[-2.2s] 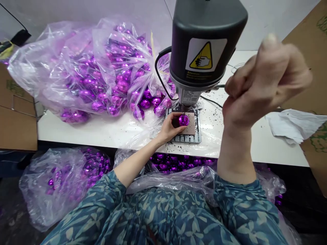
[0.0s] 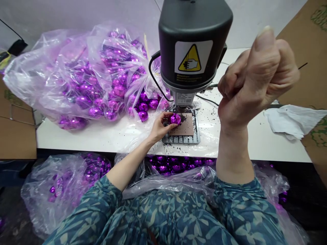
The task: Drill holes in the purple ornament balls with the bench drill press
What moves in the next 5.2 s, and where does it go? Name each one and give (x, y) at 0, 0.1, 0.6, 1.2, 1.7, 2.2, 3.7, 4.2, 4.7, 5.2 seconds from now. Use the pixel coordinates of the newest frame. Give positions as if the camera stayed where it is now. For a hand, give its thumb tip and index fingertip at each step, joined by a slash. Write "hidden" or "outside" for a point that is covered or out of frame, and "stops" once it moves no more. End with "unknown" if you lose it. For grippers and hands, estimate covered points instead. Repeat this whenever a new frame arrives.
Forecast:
drill press feed lever: (216, 85) (216, 85) (216, 86) (213, 88) (213, 92) (212, 94) (214, 82) (215, 84) stops
purple ornament ball: (176, 119) (177, 120) (182, 121) (181, 120) (181, 121) (180, 121) hidden hidden hidden hidden
purple ornament ball: (143, 116) (143, 116) (143, 116) (143, 116) (143, 116) (143, 116) (160, 117) (176, 117) (179, 119) (181, 120)
left hand: (178, 124)/(172, 114) (179, 125)/(175, 115) (184, 127)/(180, 115) (185, 127)/(180, 115) (185, 127)/(180, 116) (185, 127)/(180, 116) (157, 112)/(159, 111) (177, 118)/(173, 111) (181, 121)/(176, 115) (183, 127)/(180, 115)
right hand: (266, 37)/(237, 78) (265, 35)/(235, 78) (270, 39)/(242, 88) (257, 53)/(243, 101) (240, 90)/(240, 115) (224, 108)/(233, 122) (277, 12)/(242, 70) unknown

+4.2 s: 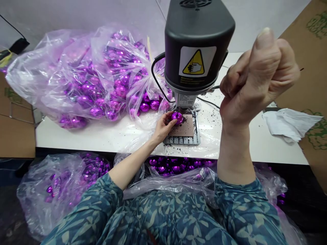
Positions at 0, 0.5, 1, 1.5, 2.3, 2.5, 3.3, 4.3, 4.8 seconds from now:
drill press feed lever: (217, 87) (217, 88) (217, 88) (215, 94) (214, 98) (213, 99) (215, 86) (214, 90) (219, 91)
purple ornament ball: (145, 107) (145, 107) (145, 107) (145, 107) (145, 107) (145, 107) (145, 107) (169, 122) (179, 120)
left hand: (177, 119)/(174, 112) (182, 122)/(177, 116) (184, 128)/(181, 116) (184, 128)/(180, 117) (184, 128)/(180, 117) (184, 128)/(180, 117) (152, 121)/(158, 118) (169, 121)/(164, 115) (181, 124)/(176, 114)

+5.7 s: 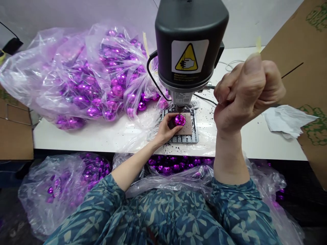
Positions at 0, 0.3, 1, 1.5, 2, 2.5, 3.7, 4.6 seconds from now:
drill press feed lever: (212, 87) (211, 89) (210, 94) (210, 84) (209, 82) (210, 82) (211, 85) (209, 91)
purple ornament ball: (180, 120) (179, 120) (178, 121) (175, 130) (155, 175) hidden hidden hidden
purple ornament ball: (163, 103) (163, 103) (163, 103) (163, 103) (163, 103) (158, 101) (178, 119) (179, 120)
left hand: (184, 126)/(178, 115) (183, 126)/(178, 115) (184, 127)/(178, 116) (183, 134)/(178, 126) (151, 121)/(155, 118) (164, 104)/(161, 98) (180, 124)/(174, 115) (183, 127)/(178, 115)
right hand: (267, 55)/(244, 96) (244, 77)/(240, 110) (223, 106)/(229, 122) (258, 23)/(238, 76) (260, 26)/(242, 87) (262, 29)/(237, 87) (268, 47)/(240, 92) (231, 94)/(236, 116)

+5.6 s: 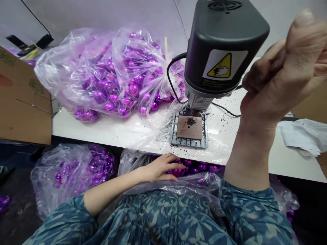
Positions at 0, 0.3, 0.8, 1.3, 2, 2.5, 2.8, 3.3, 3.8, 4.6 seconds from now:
drill press feed lever: (240, 87) (240, 87) (241, 88) (244, 91) (245, 93) (245, 93) (245, 93) (238, 98) (235, 100) (239, 95)
purple ornament ball: (177, 169) (171, 174) hidden hidden hidden hidden hidden hidden hidden hidden
purple ornament ball: (154, 106) (154, 106) (160, 105) (179, 123) (184, 122) (190, 124) stops
left hand: (179, 184)/(186, 168) (153, 115)/(156, 113) (164, 110)/(160, 101) (179, 121)/(180, 115) (187, 122)/(185, 116) (193, 129)/(191, 118) stops
right hand: (311, 14)/(276, 62) (303, 14)/(273, 67) (326, 18)/(270, 74) unknown

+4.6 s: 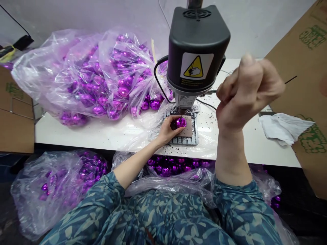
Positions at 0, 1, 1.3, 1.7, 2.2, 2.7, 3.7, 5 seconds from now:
purple ornament ball: (155, 105) (155, 105) (156, 103) (158, 116) (173, 122) (172, 122) (181, 124) (181, 123)
left hand: (184, 128)/(180, 118) (157, 113)/(158, 113) (159, 109)/(161, 102) (153, 109)/(161, 110) (170, 115)/(173, 119) (176, 127)/(171, 115) (184, 129)/(184, 118) (183, 129)/(180, 119)
right hand: (249, 58)/(232, 95) (260, 35)/(240, 83) (259, 40)/(237, 81) (260, 44)/(240, 84) (256, 49)/(235, 85) (257, 50)/(236, 85) (267, 48)/(233, 85) (244, 85)/(236, 113)

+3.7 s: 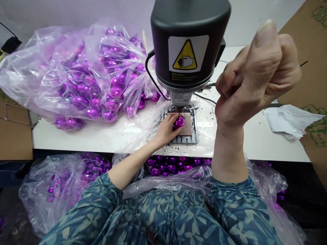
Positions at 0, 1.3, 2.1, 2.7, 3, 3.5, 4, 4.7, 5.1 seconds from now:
drill press feed lever: (213, 84) (211, 89) (210, 90) (210, 94) (210, 92) (210, 83) (210, 82) (211, 84) (214, 85)
purple ornament ball: (179, 122) (180, 121) (179, 121) (180, 121) (179, 121) (174, 161) hidden hidden hidden
purple ornament ball: hidden hidden hidden hidden hidden hidden hidden (162, 113) (174, 120)
left hand: (183, 127)/(182, 115) (182, 127)/(179, 116) (182, 127)/(180, 116) (182, 127)/(180, 116) (182, 127)/(180, 116) (178, 174)/(183, 163) (155, 100)/(160, 94) (160, 113)/(162, 105) (176, 123)/(173, 114)

